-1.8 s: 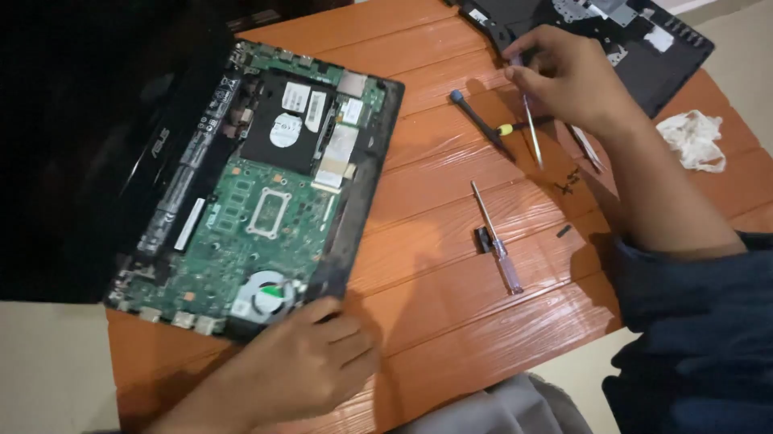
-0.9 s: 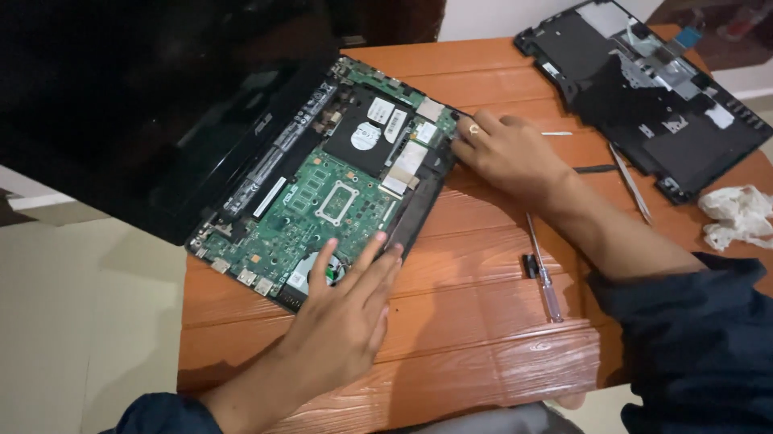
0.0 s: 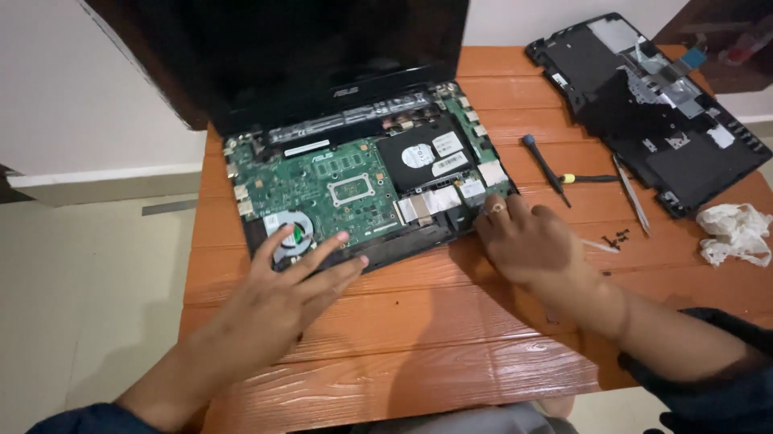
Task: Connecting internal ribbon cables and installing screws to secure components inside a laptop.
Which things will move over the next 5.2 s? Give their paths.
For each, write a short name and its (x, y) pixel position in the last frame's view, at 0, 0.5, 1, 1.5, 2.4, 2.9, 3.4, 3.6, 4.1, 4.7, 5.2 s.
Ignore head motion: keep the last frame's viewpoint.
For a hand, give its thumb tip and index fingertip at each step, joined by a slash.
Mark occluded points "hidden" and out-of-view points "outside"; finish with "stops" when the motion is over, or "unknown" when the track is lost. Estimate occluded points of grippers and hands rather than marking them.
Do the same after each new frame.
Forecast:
screwdriver with clear purple handle: (592, 244) (598, 238) (507, 170) (504, 174) (528, 164) (520, 156) (509, 147) (521, 144) (534, 139) (512, 123) (513, 117)
left hand: (296, 300)/(360, 273) (332, 305)/(379, 261) (465, 221)/(467, 196) (476, 237)/(467, 204) (453, 189)/(453, 155) (442, 173)/(450, 161) (409, 188)/(427, 164) (405, 190)/(425, 165) (403, 200)/(426, 180) (417, 189)/(430, 184) (410, 196)/(430, 181)
right hand: (496, 227)/(494, 223) (479, 234)/(498, 224) (485, 200)/(495, 196) (517, 191)/(485, 153) (566, 170)/(539, 159) (556, 145)/(537, 141) (523, 158)/(516, 142) (523, 151)/(510, 135) (536, 144)/(518, 129) (515, 159)/(507, 130) (509, 171)/(506, 144)

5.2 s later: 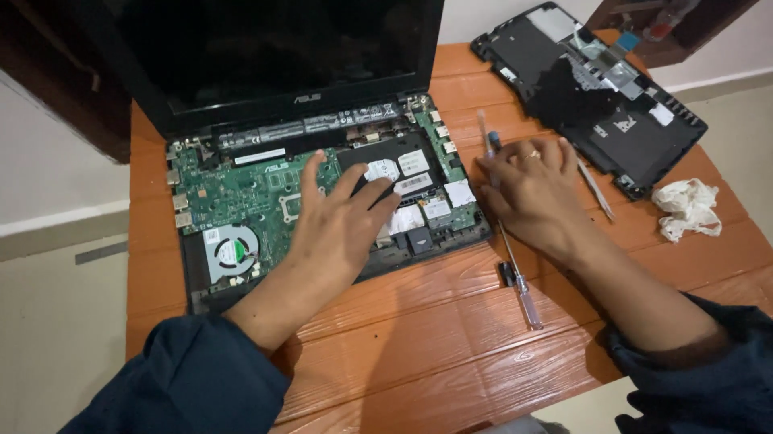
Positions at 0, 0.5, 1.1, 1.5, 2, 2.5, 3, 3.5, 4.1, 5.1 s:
left hand: (373, 217)/(394, 203) (359, 231)/(393, 205) (369, 196)/(362, 149) (370, 201)/(366, 154) (363, 214)/(391, 178) (384, 220)/(410, 193) (375, 219)/(401, 193) (380, 223)/(399, 194) (382, 218)/(402, 190) (357, 210)/(372, 219)
right hand: (481, 193)/(481, 165) (470, 202)/(436, 177) (471, 205)/(436, 188) (475, 191)/(449, 176) (545, 138)/(512, 136) (530, 148)/(495, 153) (516, 159)/(487, 159) (518, 159)/(487, 158) (498, 186)/(481, 187) (484, 201)/(465, 202)

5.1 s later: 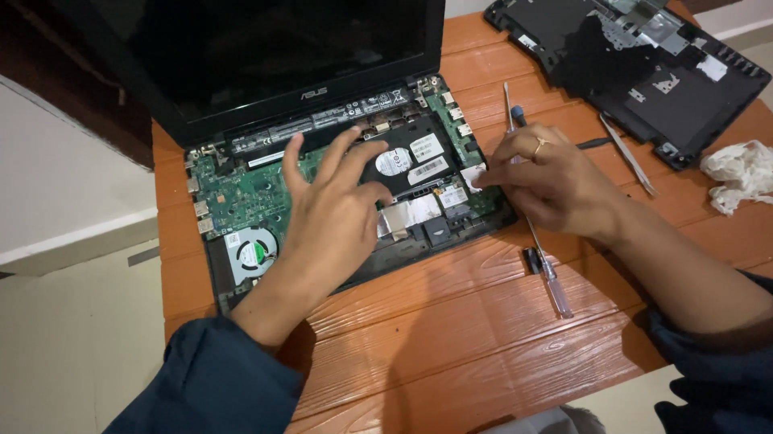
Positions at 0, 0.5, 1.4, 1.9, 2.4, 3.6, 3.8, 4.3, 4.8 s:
left hand: (368, 203)/(384, 211) (357, 204)/(379, 213) (376, 216)/(404, 217) (396, 216)/(423, 199) (400, 220)/(430, 198) (404, 220)/(426, 198) (405, 220)/(427, 198) (408, 225)/(431, 202) (427, 230)/(412, 233)
right hand: (503, 183)/(482, 185) (504, 183)/(482, 186) (504, 183)/(479, 184) (503, 179)/(477, 182) (503, 187)/(470, 184) (492, 173)/(467, 164) (496, 165)/(480, 152) (495, 180)/(476, 148) (488, 210)/(469, 193)

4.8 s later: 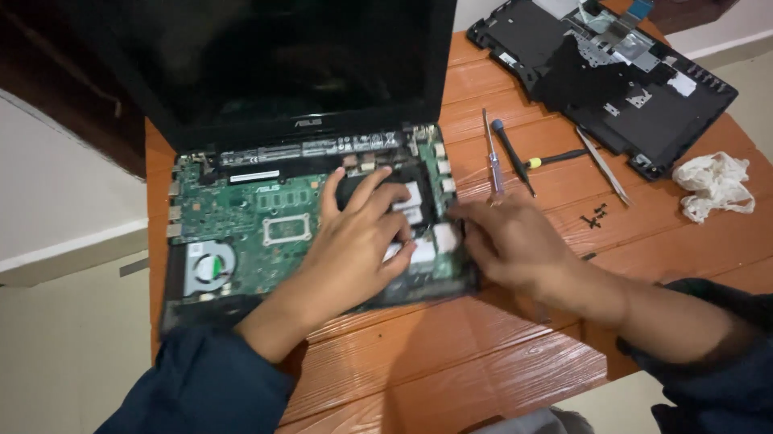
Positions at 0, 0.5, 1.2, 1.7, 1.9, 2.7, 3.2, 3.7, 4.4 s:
left hand: (407, 249)/(392, 251) (416, 229)/(415, 225) (434, 202)/(420, 218) (419, 189)/(419, 195) (424, 187)/(423, 193) (432, 183)/(425, 169) (445, 158)/(437, 159) (424, 129)/(419, 131) (414, 113)/(409, 116)
right hand: (469, 232)/(452, 214) (484, 193)/(461, 204) (476, 144)/(455, 153) (476, 149)/(457, 159) (474, 149)/(457, 160) (470, 166)/(447, 173) (458, 166)/(443, 162) (461, 148)/(443, 134) (415, 129)/(414, 126)

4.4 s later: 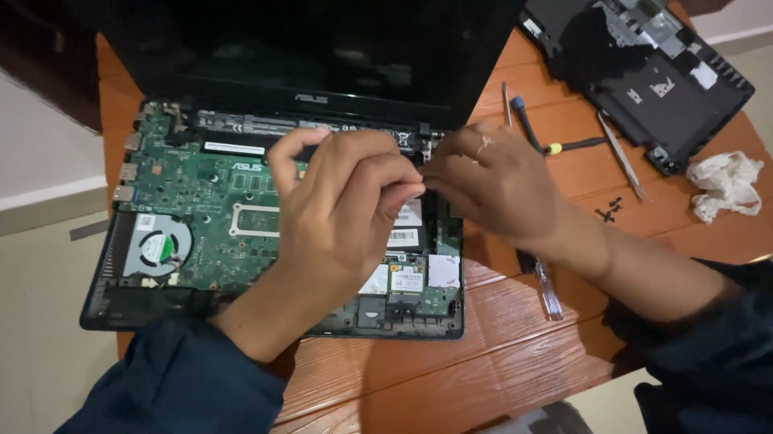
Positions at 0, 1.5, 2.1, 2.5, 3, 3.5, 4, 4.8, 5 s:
left hand: (415, 178)/(411, 174) (429, 234)/(416, 178) (425, 233)/(420, 174) stops
right hand: (424, 174)/(426, 169) (476, 201)/(470, 196) (470, 208)/(466, 203) (460, 213)/(453, 210) (464, 229)/(453, 223) (460, 224)/(452, 219) (445, 204)/(433, 190) (432, 246)/(431, 220) (431, 239)/(429, 219)

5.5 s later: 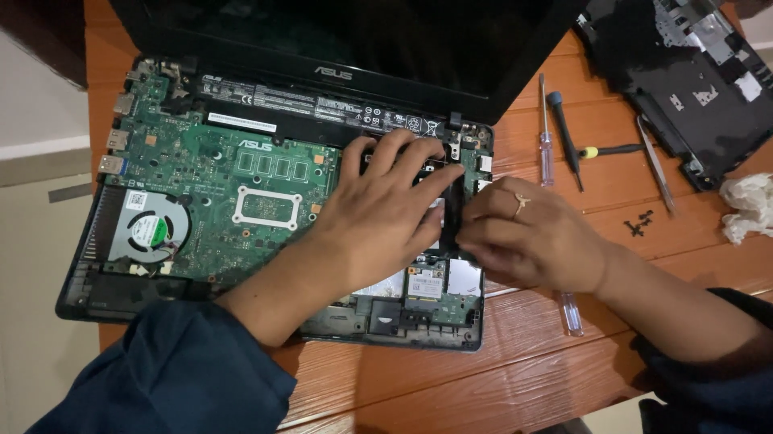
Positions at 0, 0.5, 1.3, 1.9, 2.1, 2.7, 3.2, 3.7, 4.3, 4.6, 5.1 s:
left hand: (438, 213)/(455, 169) (442, 215)/(459, 169) (411, 199)/(443, 146) (117, 165)/(102, 173) (130, 182)/(97, 189) (420, 174)/(426, 171) (440, 168)/(454, 168) (438, 167)/(456, 170) (422, 182)/(472, 170) (424, 182)/(455, 181) (423, 172)/(434, 187)
right hand: (464, 246)/(456, 237) (514, 189)/(515, 174) (421, 356)/(412, 302) (433, 377)/(413, 322) (415, 356)/(417, 333) (468, 321)/(467, 285) (500, 235)/(502, 217) (455, 245)/(453, 221) (470, 242)/(458, 235) (457, 252)/(455, 234) (459, 252)/(461, 232)

